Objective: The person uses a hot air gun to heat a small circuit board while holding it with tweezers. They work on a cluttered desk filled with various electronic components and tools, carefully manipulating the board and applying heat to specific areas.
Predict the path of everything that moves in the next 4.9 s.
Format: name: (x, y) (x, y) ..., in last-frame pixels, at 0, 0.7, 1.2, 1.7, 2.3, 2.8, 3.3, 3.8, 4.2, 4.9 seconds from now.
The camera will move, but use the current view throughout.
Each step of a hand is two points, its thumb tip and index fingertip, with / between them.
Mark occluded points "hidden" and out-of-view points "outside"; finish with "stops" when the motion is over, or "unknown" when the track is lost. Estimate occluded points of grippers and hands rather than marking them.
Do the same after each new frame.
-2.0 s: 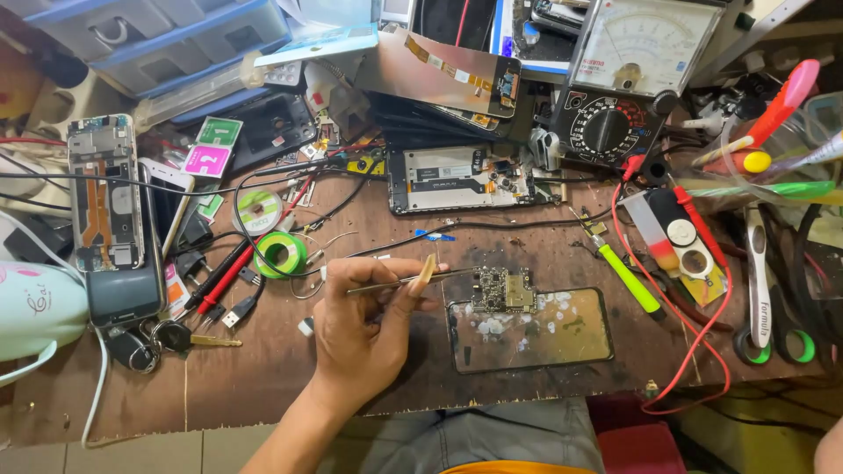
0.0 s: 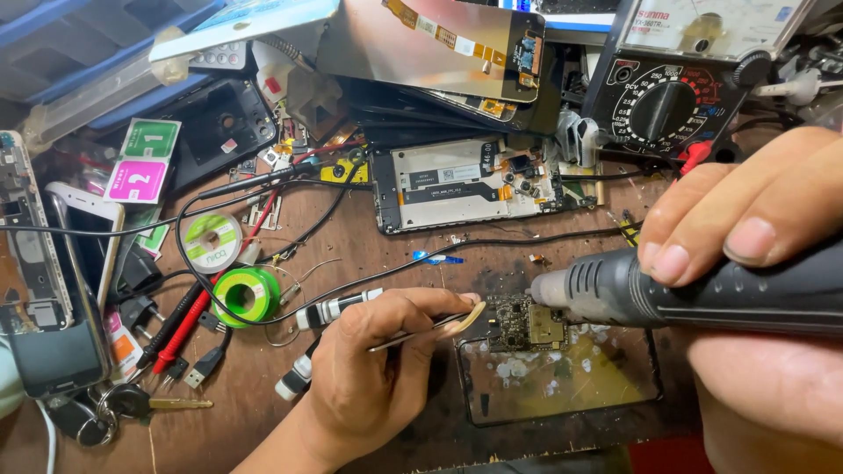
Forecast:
black hot air gun: hidden hidden hidden (708, 295) (712, 296) (710, 292) (722, 287) (767, 285) (836, 264) outside
left hand: (427, 325)/(426, 330) (432, 320)/(423, 321) (432, 320)/(422, 319) (432, 320)/(426, 323) (435, 324)/(414, 322) (434, 327)/(417, 322) (430, 326)/(407, 322) (429, 328)/(416, 328) (430, 327)/(421, 327) (432, 335)/(418, 335)

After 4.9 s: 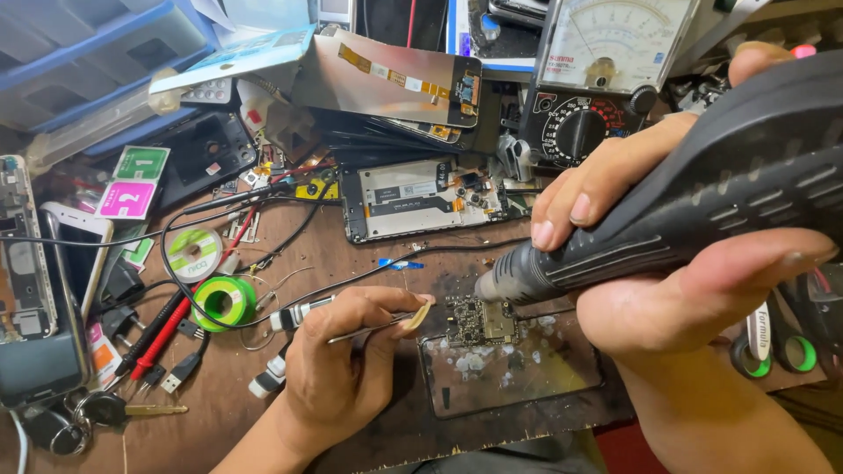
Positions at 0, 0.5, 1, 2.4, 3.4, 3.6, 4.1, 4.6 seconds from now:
black hot air gun: (672, 211) (653, 217) (648, 224) (650, 227) (648, 227) stops
right hand: (792, 256)/(726, 60) (781, 256)/(724, 82) (778, 250)/(708, 81) (757, 275)/(635, 142) (753, 280)/(653, 112) (746, 279)/(651, 110) (731, 257)/(647, 92) (742, 285)/(658, 108)

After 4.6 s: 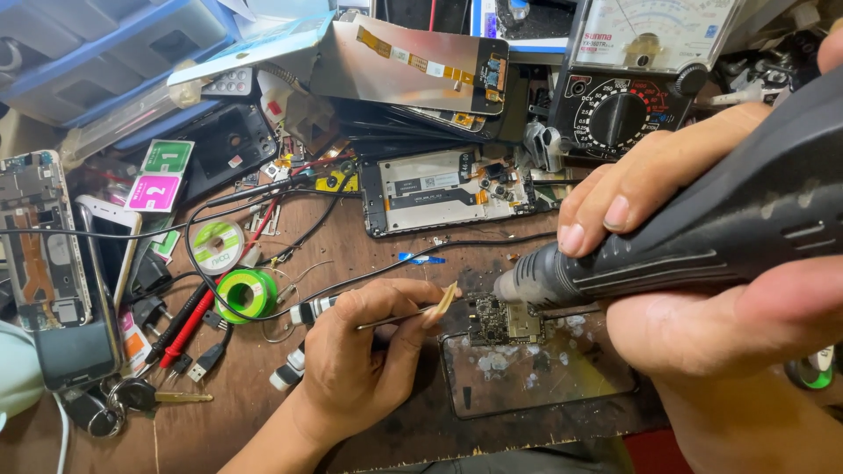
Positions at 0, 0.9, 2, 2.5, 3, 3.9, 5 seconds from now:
right hand: (832, 306)/(715, 87) outside/(730, 77) outside/(748, 66) (840, 300)/(671, 149) (823, 292)/(641, 214) (825, 292)/(645, 210) (830, 302)/(643, 213)

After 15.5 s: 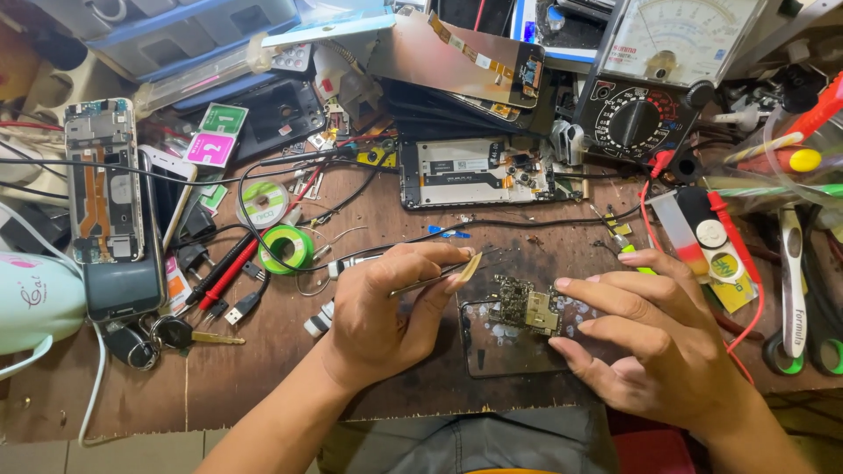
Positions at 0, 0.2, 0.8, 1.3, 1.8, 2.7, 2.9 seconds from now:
small circuit board: (528, 307) (529, 307) (529, 304) (530, 301) (587, 298) (528, 291) (528, 291)
right hand: (552, 337)/(594, 326) (553, 337)/(597, 321) (555, 338)/(598, 315) (554, 334)/(596, 311) (595, 332)/(650, 296) (583, 311)/(613, 270) (566, 318)/(588, 272)

